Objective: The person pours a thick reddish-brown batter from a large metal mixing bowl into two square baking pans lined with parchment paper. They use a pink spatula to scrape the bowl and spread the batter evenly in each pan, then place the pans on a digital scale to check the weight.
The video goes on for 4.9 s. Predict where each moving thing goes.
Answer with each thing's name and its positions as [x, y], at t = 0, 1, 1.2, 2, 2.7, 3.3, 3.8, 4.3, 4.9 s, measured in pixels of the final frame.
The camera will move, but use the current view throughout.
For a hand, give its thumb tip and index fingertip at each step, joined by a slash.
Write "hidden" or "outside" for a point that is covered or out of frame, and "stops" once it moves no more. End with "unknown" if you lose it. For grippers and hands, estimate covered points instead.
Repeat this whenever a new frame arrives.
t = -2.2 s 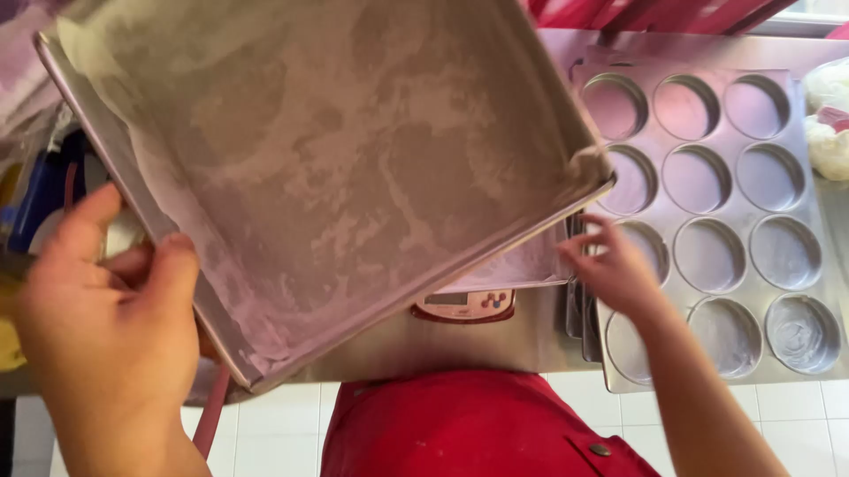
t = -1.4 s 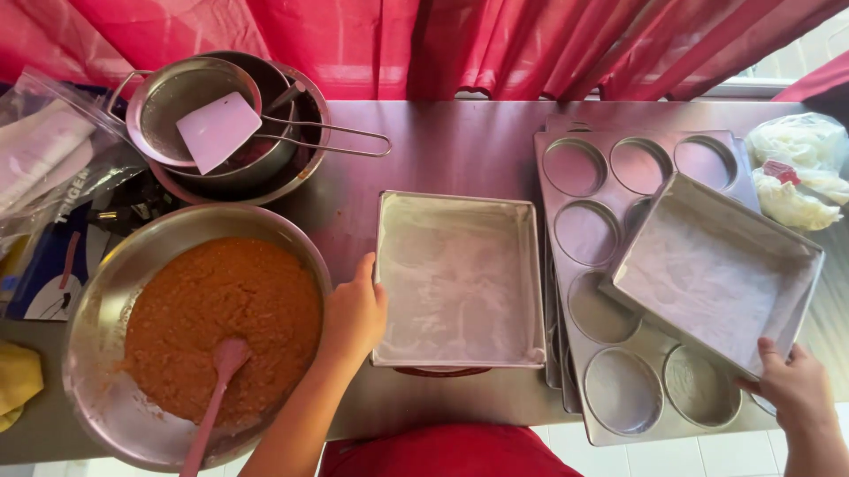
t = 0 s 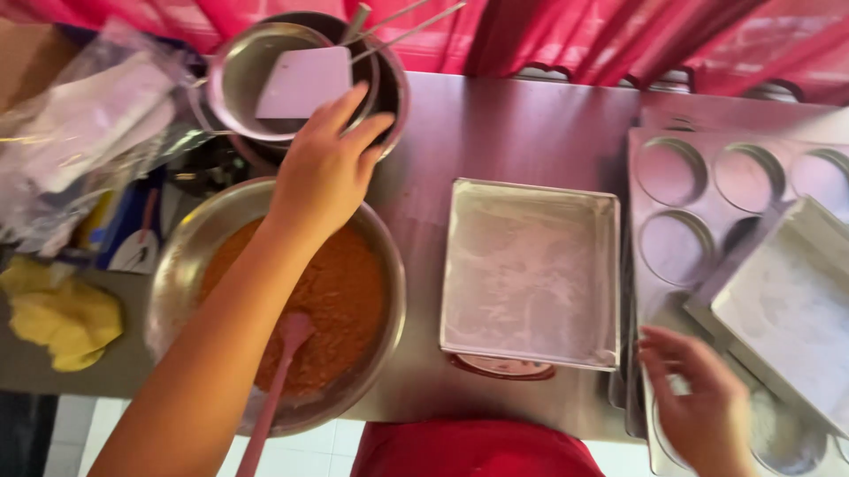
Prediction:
large metal mixing bowl: [276, 307] [261, 316] [264, 325] [267, 323] [263, 320] [267, 322] [275, 321] [267, 317] [249, 343]
pink spatula: [279, 382] [294, 315] [276, 267] [294, 248] [308, 247] [204, 357] [314, 325] [271, 350] [305, 281]
left hand: [377, 152]/[384, 119] [141, 298]/[153, 297] [157, 307]/[157, 286] [156, 316]/[158, 296] [155, 327]/[156, 306] [156, 341]/[161, 322] [165, 340]/[170, 336] [168, 358]/[179, 342] [177, 422]/[161, 394]
right hand: [646, 355]/[649, 331] [366, 311]/[357, 275] [352, 239]/[350, 233] [364, 232]/[342, 220] [383, 221]/[366, 210] [259, 376]/[244, 392] [389, 325]/[381, 301] [345, 356]/[314, 326] [370, 277]/[357, 263]

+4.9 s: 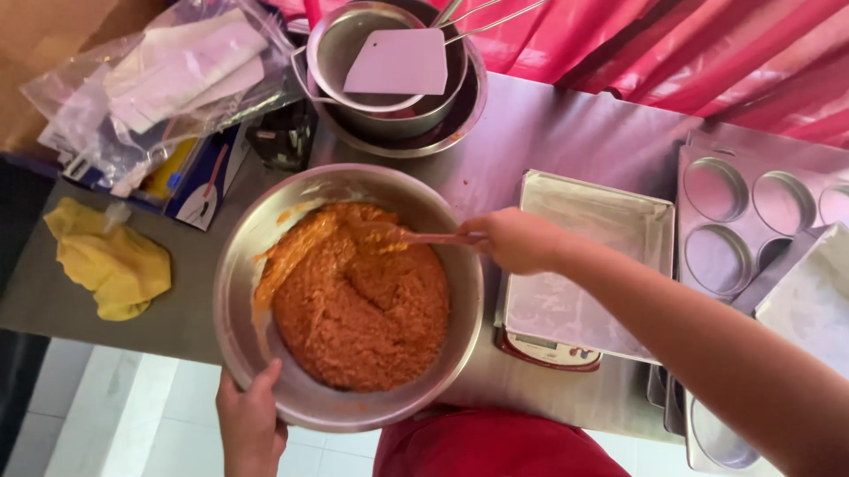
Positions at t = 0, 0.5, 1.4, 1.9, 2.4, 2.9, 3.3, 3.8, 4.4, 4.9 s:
large metal mixing bowl: [349, 297] [331, 286] [697, 127] [759, 100] [770, 102] [781, 107] [787, 104] [727, 107] [782, 78] [776, 69]
pink spatula: [427, 238] [452, 212] [772, 161] [773, 166] [774, 175] [778, 169] [782, 163] [769, 155] [800, 136] [784, 134]
left hand: [275, 362]/[256, 336] [244, 375]/[210, 337] [555, 87]/[532, 94] [591, 63]/[561, 79] [601, 62]/[570, 77] [607, 57]/[572, 73] [611, 49]/[574, 68] [580, 48]/[552, 61] [602, 30]/[562, 55] [598, 35]/[558, 56]
right hand: [478, 246]/[461, 233] [522, 241]/[502, 224] [809, 225]/[797, 201] [819, 235]/[812, 214] [817, 241]/[811, 218] [823, 236]/[819, 214] [826, 229]/[821, 209] [825, 219]/[817, 199] [848, 204]/[845, 179] [840, 202]/[836, 176]

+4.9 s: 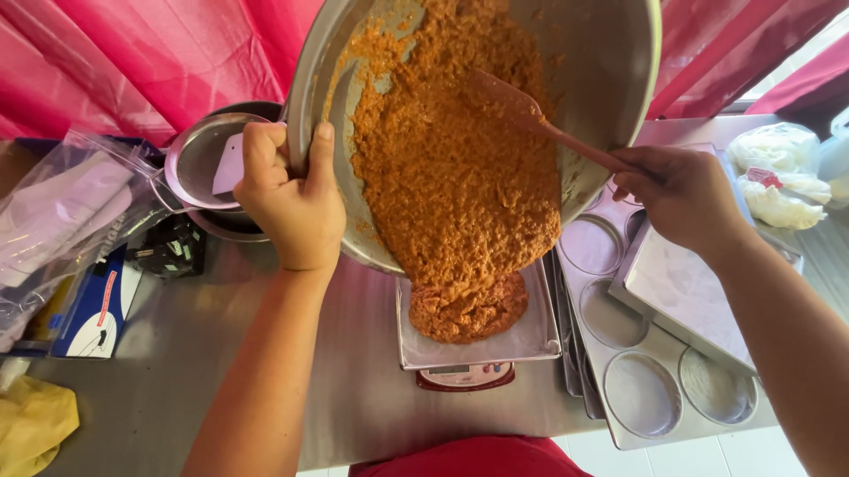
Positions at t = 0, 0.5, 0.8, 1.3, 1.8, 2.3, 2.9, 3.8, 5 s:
large metal mixing bowl: [474, 106] [476, 101] [477, 109] [473, 114] [471, 117] [454, 121] [424, 154] [446, 232] [377, 185]
pink spatula: [560, 136] [560, 131] [563, 124] [565, 125] [563, 128] [547, 121] [510, 125] [495, 139] [554, 281]
left hand: [324, 123]/[297, 147] [317, 121]/[293, 150] [317, 117]/[293, 149] [313, 118]/[293, 156] [315, 117]/[291, 155] [311, 116]/[286, 146] [309, 155]/[286, 176] [353, 284]/[367, 296] [330, 277]/[311, 234]
right hand: [621, 178]/[613, 157] [624, 170]/[619, 149] [626, 166]/[621, 145] [626, 166]/[620, 144] [626, 166]/[619, 145] [616, 154]/[610, 133] [568, 152]/[566, 130] [554, 157]/[543, 143] [629, 287]/[598, 267]

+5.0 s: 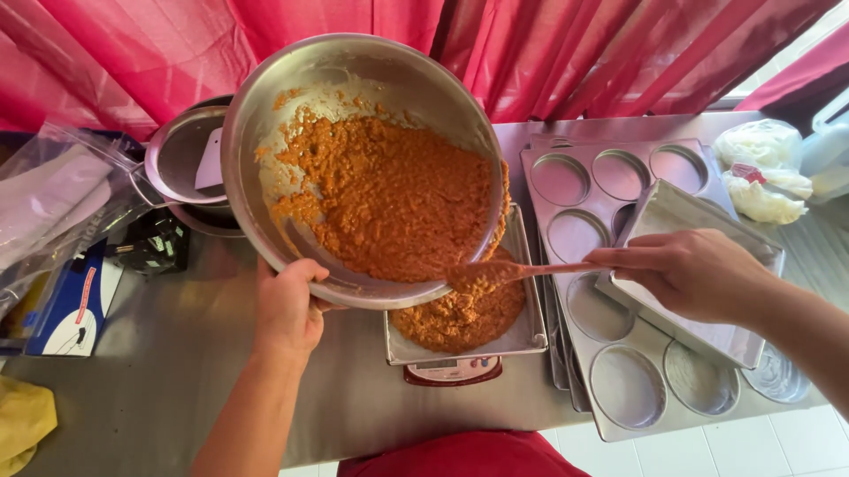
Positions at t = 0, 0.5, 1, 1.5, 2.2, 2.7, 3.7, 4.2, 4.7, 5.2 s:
large metal mixing bowl: [363, 172] [367, 162] [371, 153] [365, 164] [394, 183] [376, 158] [376, 163] [388, 163] [390, 165] [385, 160]
pink spatula: [544, 269] [607, 165] [562, 263] [539, 293] [534, 247] [568, 253] [574, 273] [556, 251] [543, 268] [555, 276]
left hand: [317, 268]/[295, 224] [282, 269]/[268, 227] [288, 251]/[276, 207] [291, 260]/[275, 213] [319, 254]/[294, 193] [309, 240]/[279, 188] [313, 245]/[284, 190] [329, 244]/[288, 184] [327, 244]/[293, 184] [323, 241]/[289, 180]
right hand: [618, 273]/[588, 254] [654, 206]/[643, 181] [610, 274]/[592, 257] [633, 293]/[587, 273] [622, 221]/[574, 215] [689, 238]/[642, 229] [662, 271]/[622, 258] [642, 253]/[612, 237] [638, 249]/[598, 237] [628, 274]/[592, 257]

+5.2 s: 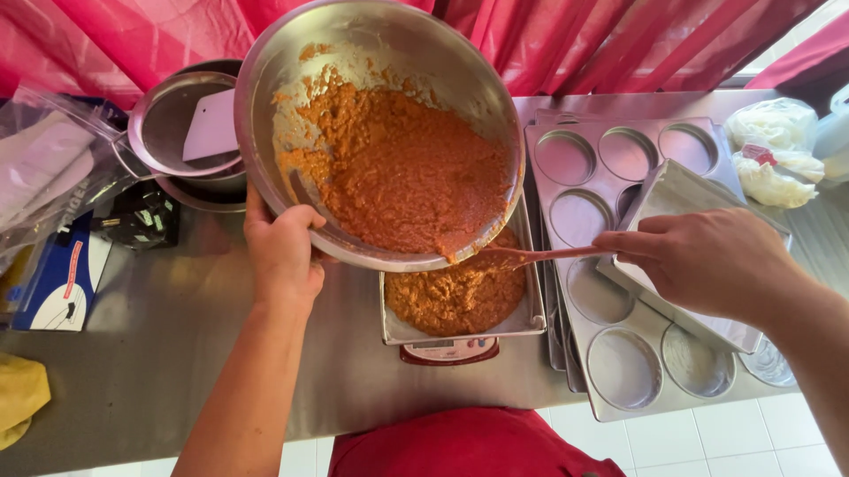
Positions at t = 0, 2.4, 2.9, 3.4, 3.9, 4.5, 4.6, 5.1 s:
square lined metal baking pan: [462, 276] [498, 158] [494, 154] [502, 150] stops
square lined metal baking pan: [700, 258] [700, 258] [700, 258] [671, 278] [497, 283] [454, 292] [444, 305] [434, 320]
large metal mixing bowl: [379, 134] hidden hidden [302, 148] [335, 148] [311, 165] [303, 166] [293, 175]
pink spatula: [550, 254] [398, 225] stops
right hand: [626, 257]/[591, 239] [499, 182]/[487, 202] [488, 196]/[493, 199] [719, 316]/[750, 323] [568, 277]/[577, 271] [499, 284]/[502, 261] [496, 292]/[501, 269] [487, 273]/[491, 261]

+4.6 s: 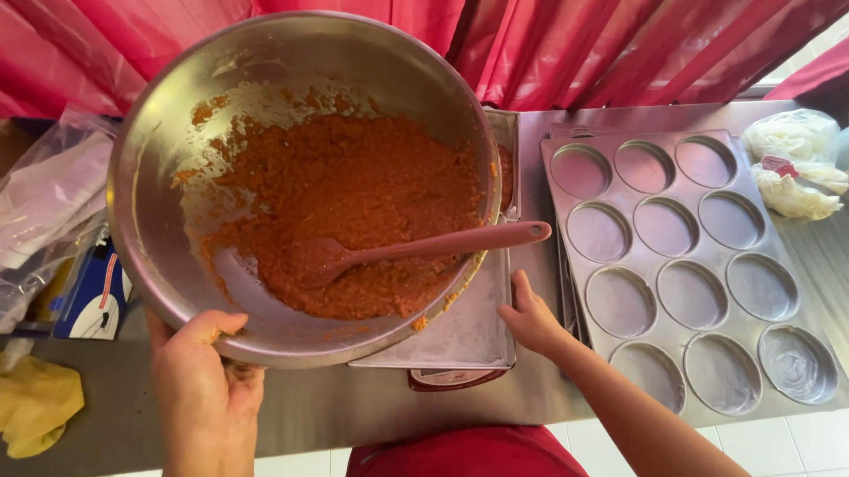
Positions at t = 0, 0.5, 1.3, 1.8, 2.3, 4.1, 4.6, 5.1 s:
square lined metal baking pan: [504, 170] [504, 170] [504, 170] hidden hidden [473, 161] [479, 163] [484, 172]
square lined metal baking pan: [448, 321] [439, 336] [427, 382] stops
large metal mixing bowl: [304, 189] [294, 198] [313, 206] [334, 207] [323, 190] [128, 342] [218, 303] [289, 245]
pink spatula: [405, 249] [405, 249] [402, 269] [444, 157] [417, 163] [237, 295] [237, 295] [399, 220]
left hand: [234, 319]/[170, 259] [227, 337]/[163, 284] [235, 327]/[180, 254] [241, 326]/[191, 246] [213, 288]/[163, 221] outside outside/[91, 445] [209, 389]/[147, 332]
right hand: [503, 307]/[509, 284] [495, 288]/[499, 276] [491, 285]/[501, 264] [536, 162]/[528, 142] [504, 169]/[496, 168] [508, 207]/[514, 205] [532, 209]/[538, 204] [520, 243]/[513, 204]

